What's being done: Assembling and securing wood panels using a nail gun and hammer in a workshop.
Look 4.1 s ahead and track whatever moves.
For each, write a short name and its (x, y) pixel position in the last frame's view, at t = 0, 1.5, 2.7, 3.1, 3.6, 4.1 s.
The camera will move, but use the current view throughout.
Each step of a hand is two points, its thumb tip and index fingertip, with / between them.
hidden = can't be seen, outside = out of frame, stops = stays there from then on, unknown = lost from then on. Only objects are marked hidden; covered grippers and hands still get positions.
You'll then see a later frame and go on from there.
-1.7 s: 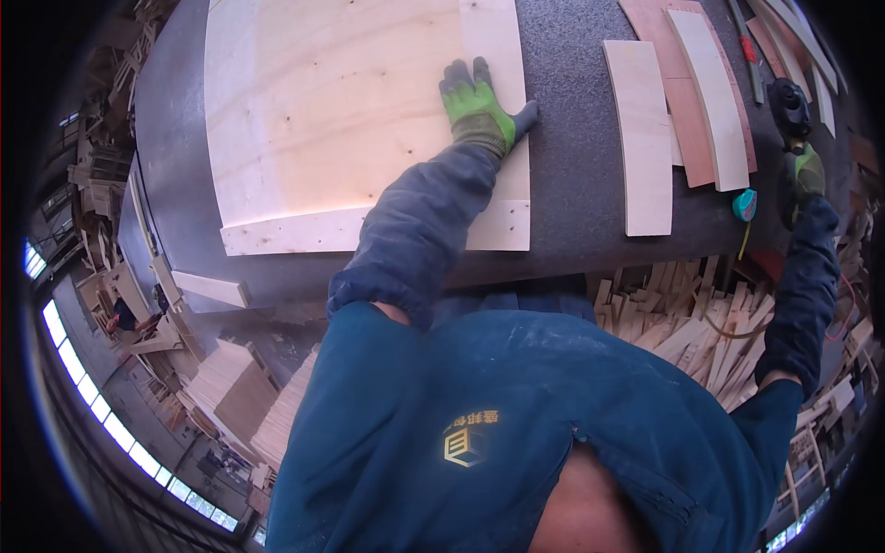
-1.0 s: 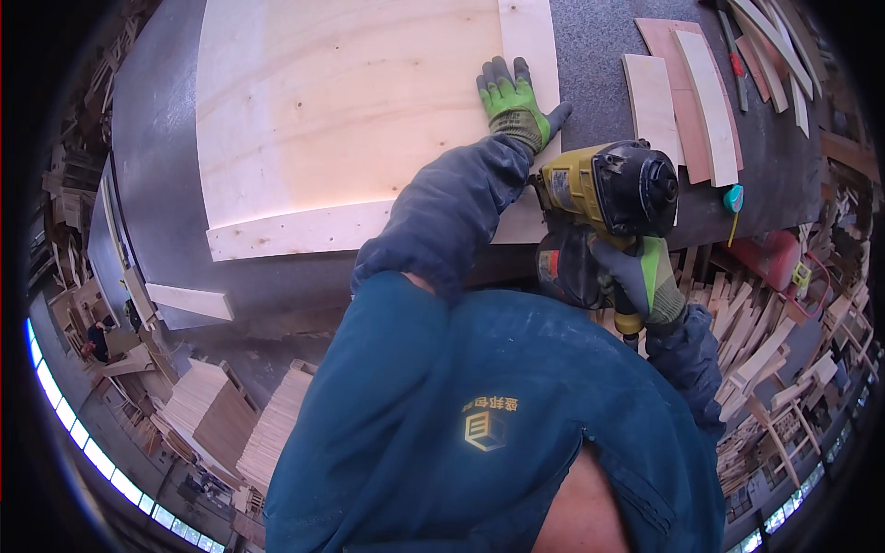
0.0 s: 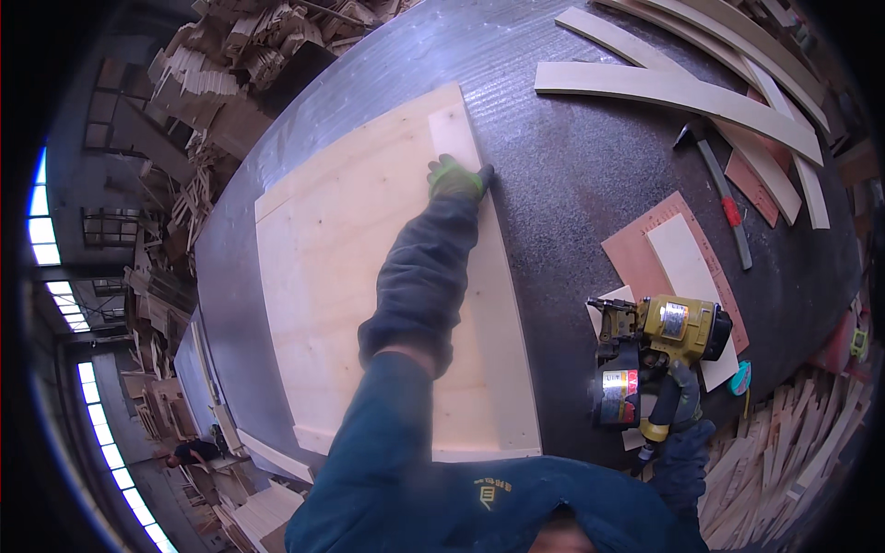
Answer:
yellow coil nail gun: (657, 346) (483, 152) (445, 254) (464, 408) (555, 509) (786, 320)
plywood panel with edge battens: (373, 276) (373, 276) (373, 276) (373, 276) (379, 380) (422, 406)
left hand: (494, 171)/(446, 160) (455, 182)/(449, 171) (444, 186)/(439, 172) (431, 383)/(420, 370) (510, 451)/(500, 431) (463, 484)/(437, 482)
right hand: (681, 363)/(659, 346) (529, 154)/(531, 151) (499, 245)/(499, 250) (533, 395)/(535, 383) (608, 498)/(610, 480) (813, 443)/(819, 429)

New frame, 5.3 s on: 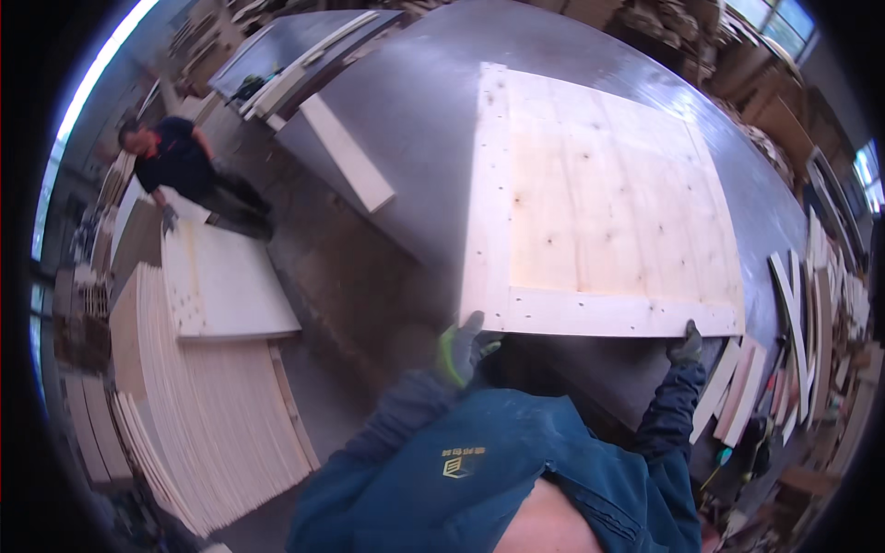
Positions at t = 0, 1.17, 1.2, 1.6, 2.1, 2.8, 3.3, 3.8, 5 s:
plywood panel with edge battens: (608, 207) (638, 252) stops
long wide plywood strip: hidden hidden hidden (153, 384) (147, 377) (113, 285) (256, 334) (609, 422) (698, 366)
left hand: (490, 307)/(499, 303) (342, 377)/(340, 376) (333, 381)/(331, 380) (206, 399)/(200, 404) (172, 394)/(164, 391) (114, 332)/(106, 328) (178, 319)/(171, 309) (477, 416)/(507, 407) (598, 360)/(620, 319)
right hand: (707, 353)/(696, 344) (516, 400)/(516, 406) (510, 396)/(511, 402) (465, 368)/(470, 372) (405, 379)/(409, 381) (304, 382)/(309, 388) (273, 406)/(279, 318) (579, 443)/(561, 439) (651, 406)/(662, 408)

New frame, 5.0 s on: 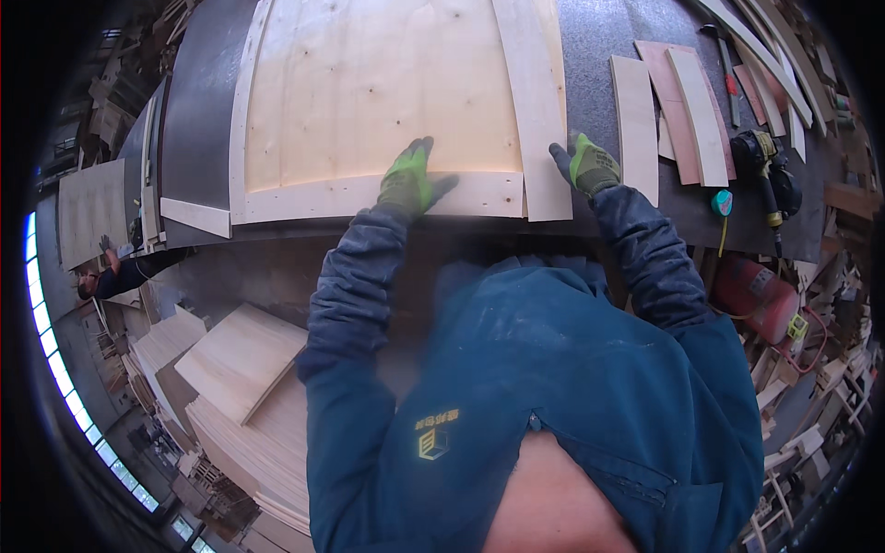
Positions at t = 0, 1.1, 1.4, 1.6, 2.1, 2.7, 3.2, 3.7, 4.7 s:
long wide plywood strip: (534, 76) (548, 128) (549, 132) (538, 144) (555, 117) (549, 121) (565, 67) (572, 55) (555, 70)
left hand: (458, 180)/(434, 137) (574, 104)/(531, 57) (567, 103)/(525, 55) (563, 103)/(521, 53) (512, 224)/(517, 162) (519, 188)/(528, 154) (538, 199)/(568, 145) (539, 190)/(564, 139) (570, 100)/(524, 45)
right hand: (560, 147)/(582, 135) (556, 209)/(563, 194) (555, 217)/(566, 199) (545, 226)/(564, 204) (543, 217)/(569, 189) (550, 208)/(572, 186) (547, 195)/(566, 181) (553, 183)/(560, 178) (552, 194)/(554, 177)

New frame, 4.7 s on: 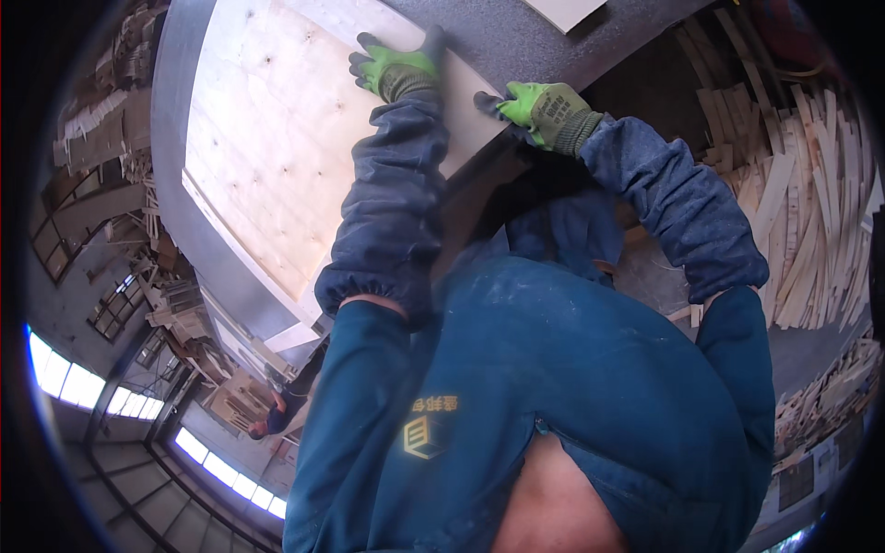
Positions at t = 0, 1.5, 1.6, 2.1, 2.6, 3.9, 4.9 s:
yellow coil nail gun: hidden hidden hidden (679, 10) (587, 88) outside outside
long wide plywood strip: (387, 35) (348, 41) (382, 34) (415, 29) (412, 10) (330, 10) outside
left hand: (446, 30)/(362, 37) (461, 70)/(384, 70) (459, 61)/(382, 60) (481, 31)/(401, 33) (479, 3)/(396, 9) outside outside

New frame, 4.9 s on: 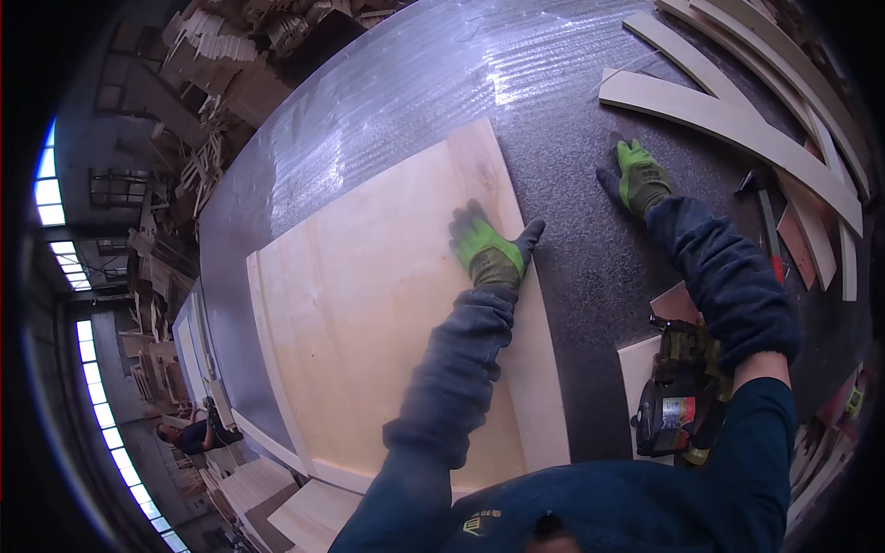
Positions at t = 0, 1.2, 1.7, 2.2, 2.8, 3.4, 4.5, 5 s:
yellow coil nail gun: (678, 387) (678, 387) (678, 387) (699, 375) (683, 357) (556, 145) (530, 179) (553, 303)
long wide plywood strip: (523, 297) (506, 287) (514, 314) (518, 315) (522, 303) stops
left hand: (537, 224)/(464, 203) (499, 165)/(436, 152) (500, 167)/(442, 154) (491, 157)/(445, 158) (462, 183)/(459, 177) (467, 185)/(460, 173) (461, 183)/(460, 174) (452, 188)/(451, 179)
right hand: (599, 152)/(619, 139) (603, 161)/(611, 152) (760, 241)/(762, 251) (728, 405)/(704, 398) (721, 373)/(704, 366) (556, 158)/(555, 152) (511, 180)/(525, 185) (536, 342)/(543, 329)

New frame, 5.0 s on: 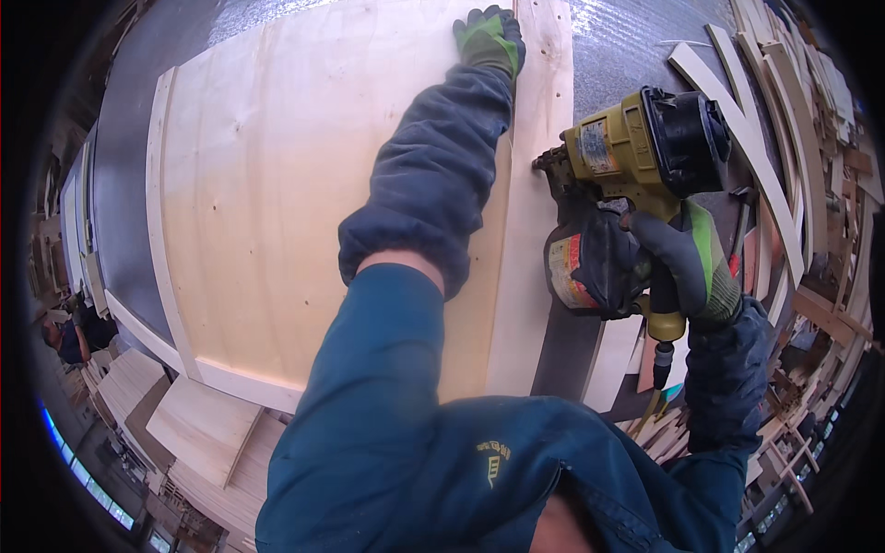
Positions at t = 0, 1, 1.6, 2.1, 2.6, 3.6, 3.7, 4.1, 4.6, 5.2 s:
yellow coil nail gun: (629, 187) outside (592, 430) (620, 444) stops
plywood panel with edge battens: (325, 187) (317, 293) (311, 378) (387, 89) stops
long wide plywood strip: (531, 194) (515, 260) (569, 268) (541, 186) stops
shorter plywood strip: (142, 332) (142, 332) (142, 332) (142, 332) (153, 326) (246, 391) (259, 395) (371, 320) (378, 369) (212, 329)
left hand: (514, 20)/(511, 13) (386, 384)/(394, 361) (433, 392)/(424, 361) (242, 369)/(229, 374) (200, 306)/(196, 319) (247, 367)/(289, 357) (252, 371)/(296, 358) (344, 370)/(352, 323) (389, 368)/(402, 356) (309, 309)/(325, 303)
right hand: (651, 221)/(637, 209) (581, 457)/(585, 436) (635, 356)/(645, 337) (575, 392)/(604, 380) (451, 407)/(479, 403) (455, 420)/(477, 418) (462, 420)/(483, 417) (523, 392)/(543, 373) (482, 404)/(493, 372) (320, 370)/(332, 358)

